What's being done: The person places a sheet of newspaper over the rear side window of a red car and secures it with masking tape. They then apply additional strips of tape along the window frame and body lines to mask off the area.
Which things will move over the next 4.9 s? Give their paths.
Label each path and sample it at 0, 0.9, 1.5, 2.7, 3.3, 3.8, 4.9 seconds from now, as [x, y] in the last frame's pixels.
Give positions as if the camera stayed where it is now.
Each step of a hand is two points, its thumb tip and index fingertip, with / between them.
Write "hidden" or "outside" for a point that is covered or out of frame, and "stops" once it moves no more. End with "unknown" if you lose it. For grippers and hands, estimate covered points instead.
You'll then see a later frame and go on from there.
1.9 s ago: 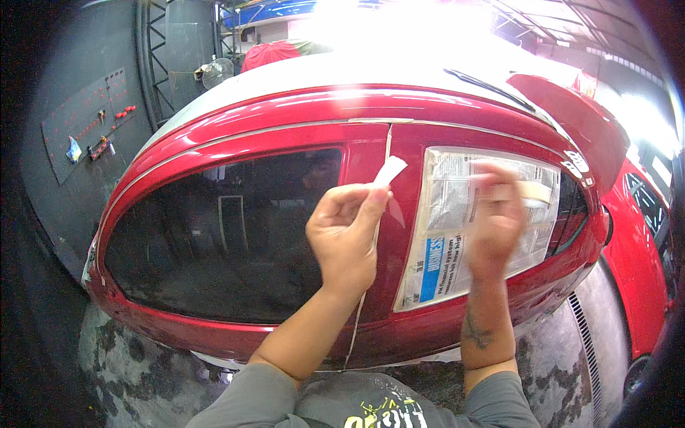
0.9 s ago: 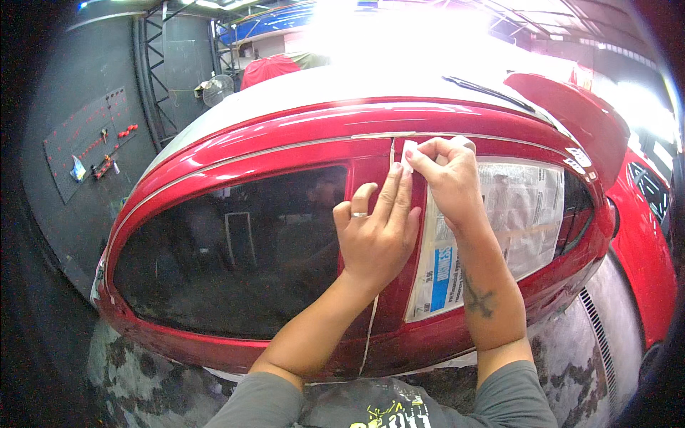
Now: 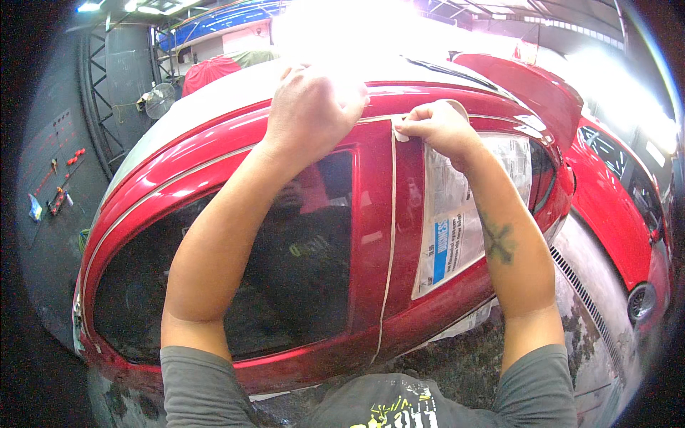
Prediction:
roll of masking tape: [452, 113] [472, 98] [445, 123] [482, 120] [470, 116] [472, 116] [454, 115]
short piece of masking tape: [399, 128] [412, 104] [422, 93] [404, 104] [410, 103] [414, 110] [395, 121]
left hand: [358, 102]/[354, 95] [412, 103]/[400, 100] [420, 97]/[409, 85] [401, 107]/[391, 101] [392, 96]/[385, 84] [412, 109]/[403, 98] [370, 109]/[369, 90]
right hand: [396, 128]/[402, 137] [414, 118]/[412, 95] [431, 88]/[414, 90] [412, 119]/[420, 107] [411, 104]/[412, 103] [413, 113]/[410, 112] [395, 120]/[400, 126]

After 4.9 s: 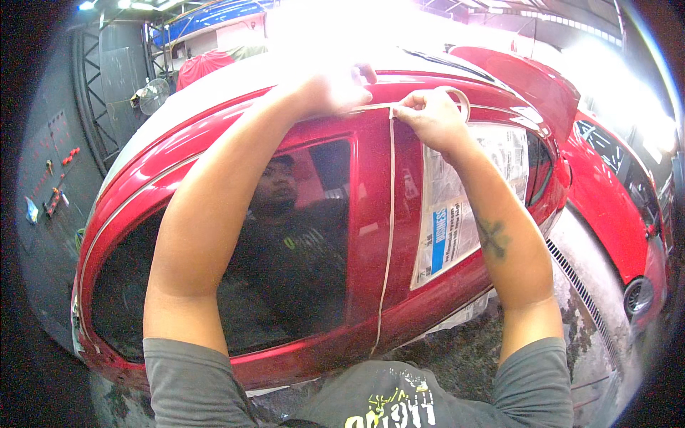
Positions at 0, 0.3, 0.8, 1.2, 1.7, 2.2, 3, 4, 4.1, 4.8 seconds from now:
roll of masking tape: [452, 104] [451, 98] [452, 100] [448, 110] [446, 115] [453, 135] [499, 192] [505, 227] stops
short piece of masking tape: [393, 110] [394, 110] [395, 110] [388, 109] [387, 113] [389, 115] [390, 113] [392, 112] [391, 113] [374, 113]
left hand: [367, 98]/[367, 79] [370, 100]/[367, 83] [373, 98]/[370, 81] [372, 100]/[377, 87] [376, 107]/[381, 103] [366, 114]/[370, 111] [378, 155]/[376, 123] [376, 119]/[359, 119] [369, 114]/[355, 114] [350, 115]/[341, 118]
right hand: [392, 109]/[397, 116] [391, 110]/[403, 115] [391, 112]/[405, 112] [391, 107]/[400, 106] [384, 125]/[392, 113] [395, 132]/[395, 120] [451, 182]/[453, 167] [477, 240]/[477, 231] [479, 239]/[479, 230] [483, 243]/[486, 233]

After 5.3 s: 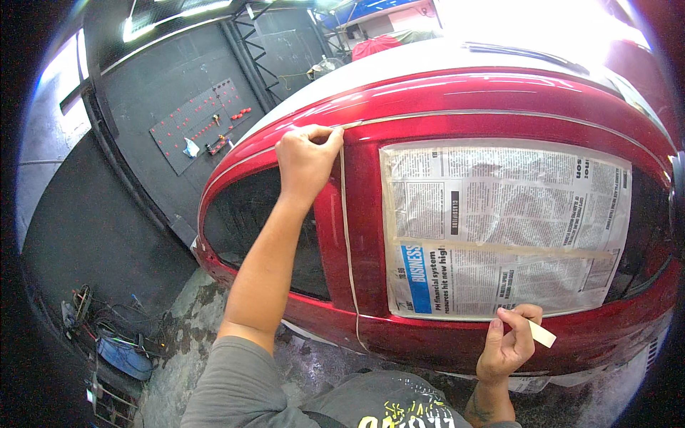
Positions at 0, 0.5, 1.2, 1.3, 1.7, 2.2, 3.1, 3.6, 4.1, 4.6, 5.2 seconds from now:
roll of masking tape: [537, 333] [530, 327] [513, 325] [512, 325] [504, 325] [514, 331] [506, 346] outside outside outside outside
left hand: [339, 129]/[334, 130] [338, 129]/[333, 134] [344, 162]/[333, 139] [347, 158]/[337, 140] [361, 165]/[344, 138] [367, 179]/[341, 139] [370, 186]/[336, 125] [387, 307]/[371, 250] [384, 350]/[392, 318] [335, 384]/[347, 379] [346, 389]/[353, 384]
right hand: [490, 323]/[497, 315] [484, 319]/[491, 311] [467, 318]/[472, 310] [468, 319]/[472, 311] [459, 319]/[463, 312] [469, 323]/[473, 317] [461, 335]/[464, 329] [432, 409]/[437, 406] [357, 414]/[360, 414] outside outside

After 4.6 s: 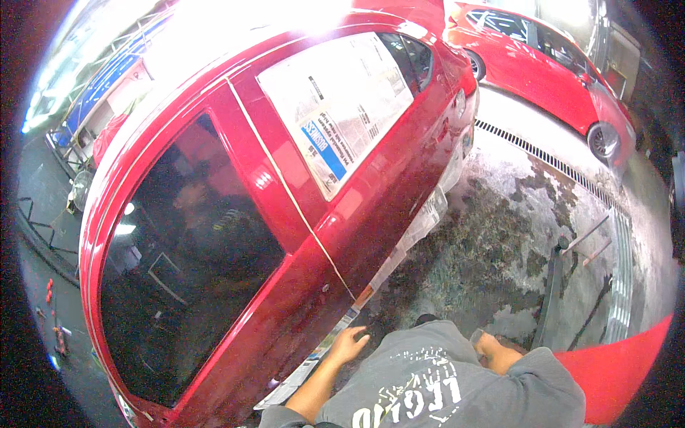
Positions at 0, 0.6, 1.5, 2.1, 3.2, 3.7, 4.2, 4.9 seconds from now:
roll of masking tape: [477, 339] [445, 276] [510, 234] hidden hidden hidden hidden [492, 147]
left hand: [369, 338]/[364, 329] [378, 327]/[373, 320] [414, 55]/[391, 37] [420, 50]/[399, 37] [439, 72]/[426, 64] [436, 101]/[420, 91] [409, 120]/[398, 123] [464, 84]/[454, 72]
right hand: [475, 351]/[477, 345] [449, 283]/[457, 258] [506, 233]/[506, 231] [519, 218]/[519, 222] [472, 150]/[471, 153] [472, 141]/[470, 143] [491, 144]/[490, 145] [492, 149]/[487, 148]

